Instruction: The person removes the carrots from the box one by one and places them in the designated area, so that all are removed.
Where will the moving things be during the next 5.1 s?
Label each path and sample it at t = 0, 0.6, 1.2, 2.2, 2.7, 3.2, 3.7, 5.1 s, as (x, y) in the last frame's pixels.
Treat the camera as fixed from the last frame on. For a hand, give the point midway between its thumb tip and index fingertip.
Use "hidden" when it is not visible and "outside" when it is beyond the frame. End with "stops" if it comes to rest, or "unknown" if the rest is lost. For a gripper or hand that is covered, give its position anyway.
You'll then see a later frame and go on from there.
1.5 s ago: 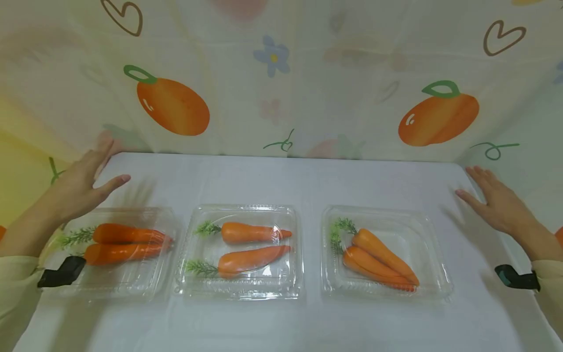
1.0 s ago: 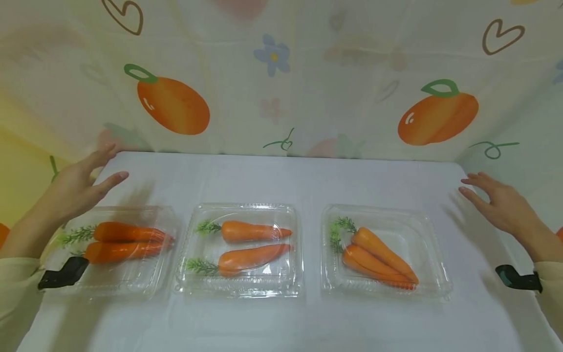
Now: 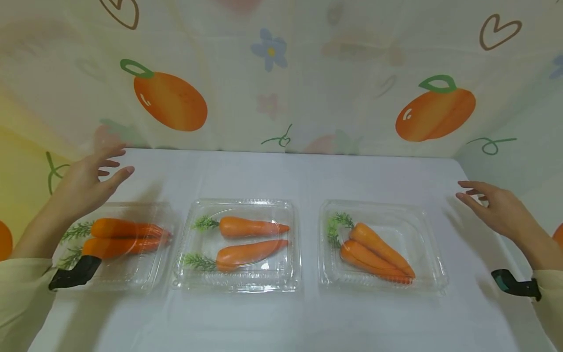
left hand: (125, 158) (133, 163) (139, 164) (160, 176) (179, 190) (189, 192) (202, 193) (257, 200)
right hand: (448, 191) (448, 189) (439, 192) (423, 207) (419, 214) (418, 217) (425, 224) (419, 252)

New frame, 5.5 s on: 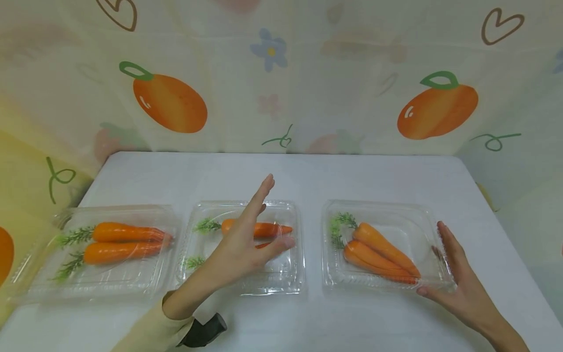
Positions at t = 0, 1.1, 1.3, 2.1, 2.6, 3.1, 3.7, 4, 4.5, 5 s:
left hand: (275, 207) (317, 231) (323, 238) (344, 243) (344, 252) (339, 258) (335, 259) stops

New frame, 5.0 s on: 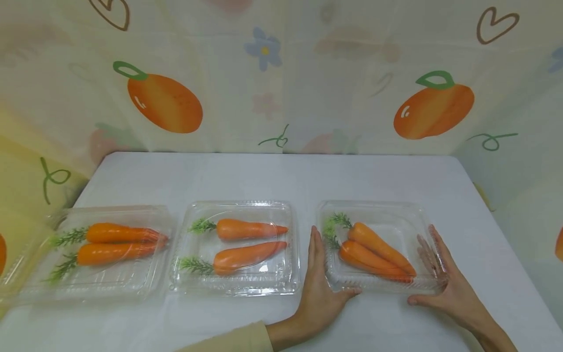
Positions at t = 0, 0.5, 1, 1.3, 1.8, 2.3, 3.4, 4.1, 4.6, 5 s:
right hand: (412, 265) (412, 262) (413, 260) (414, 259) (416, 260) (423, 255) (420, 253) (424, 248) (427, 247) (431, 241)

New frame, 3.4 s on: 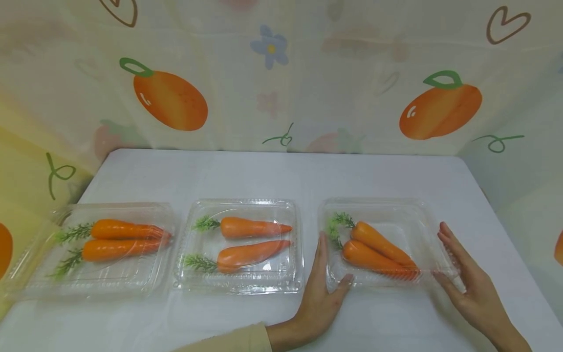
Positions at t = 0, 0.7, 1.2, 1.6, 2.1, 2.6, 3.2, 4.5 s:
clear plastic clamshell box: (386, 244) (387, 243) (388, 242) (388, 241) (388, 240) (389, 238) (387, 234) (385, 224)
right hand: (426, 254) (430, 249) (433, 248) (437, 242) (440, 233) (445, 221) (444, 205) (440, 170)

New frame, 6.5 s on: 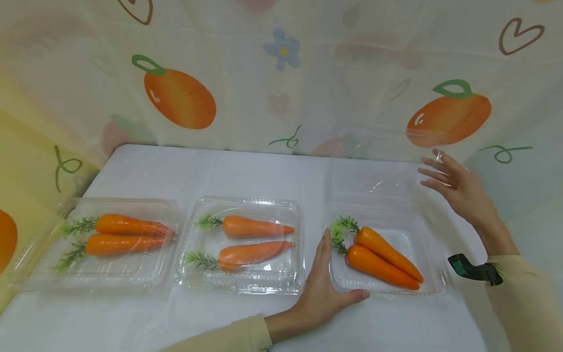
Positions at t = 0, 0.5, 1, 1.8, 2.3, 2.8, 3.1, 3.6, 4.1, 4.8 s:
right hand: (417, 166) (408, 168) (404, 172) (398, 180) (397, 183) (411, 178) (412, 179) (404, 192) (388, 217) (376, 236)

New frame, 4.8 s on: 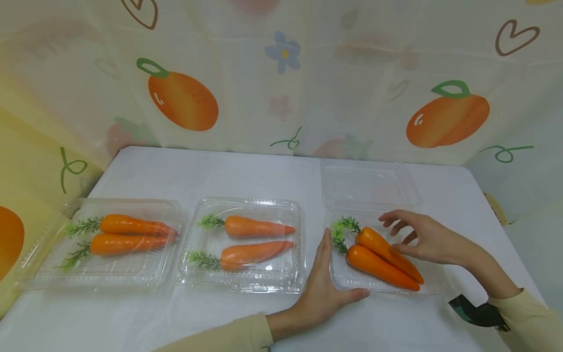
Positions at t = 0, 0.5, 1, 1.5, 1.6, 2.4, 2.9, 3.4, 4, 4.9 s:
orange carrot with green top: (387, 251) (387, 251) (387, 251) (388, 252) (388, 251) (397, 240) (404, 232) (408, 219) (416, 209) (432, 192)
right hand: (376, 235) (372, 242) (368, 246) (369, 244) (370, 244) (382, 235) (390, 227) (396, 212) (405, 202) (423, 184)

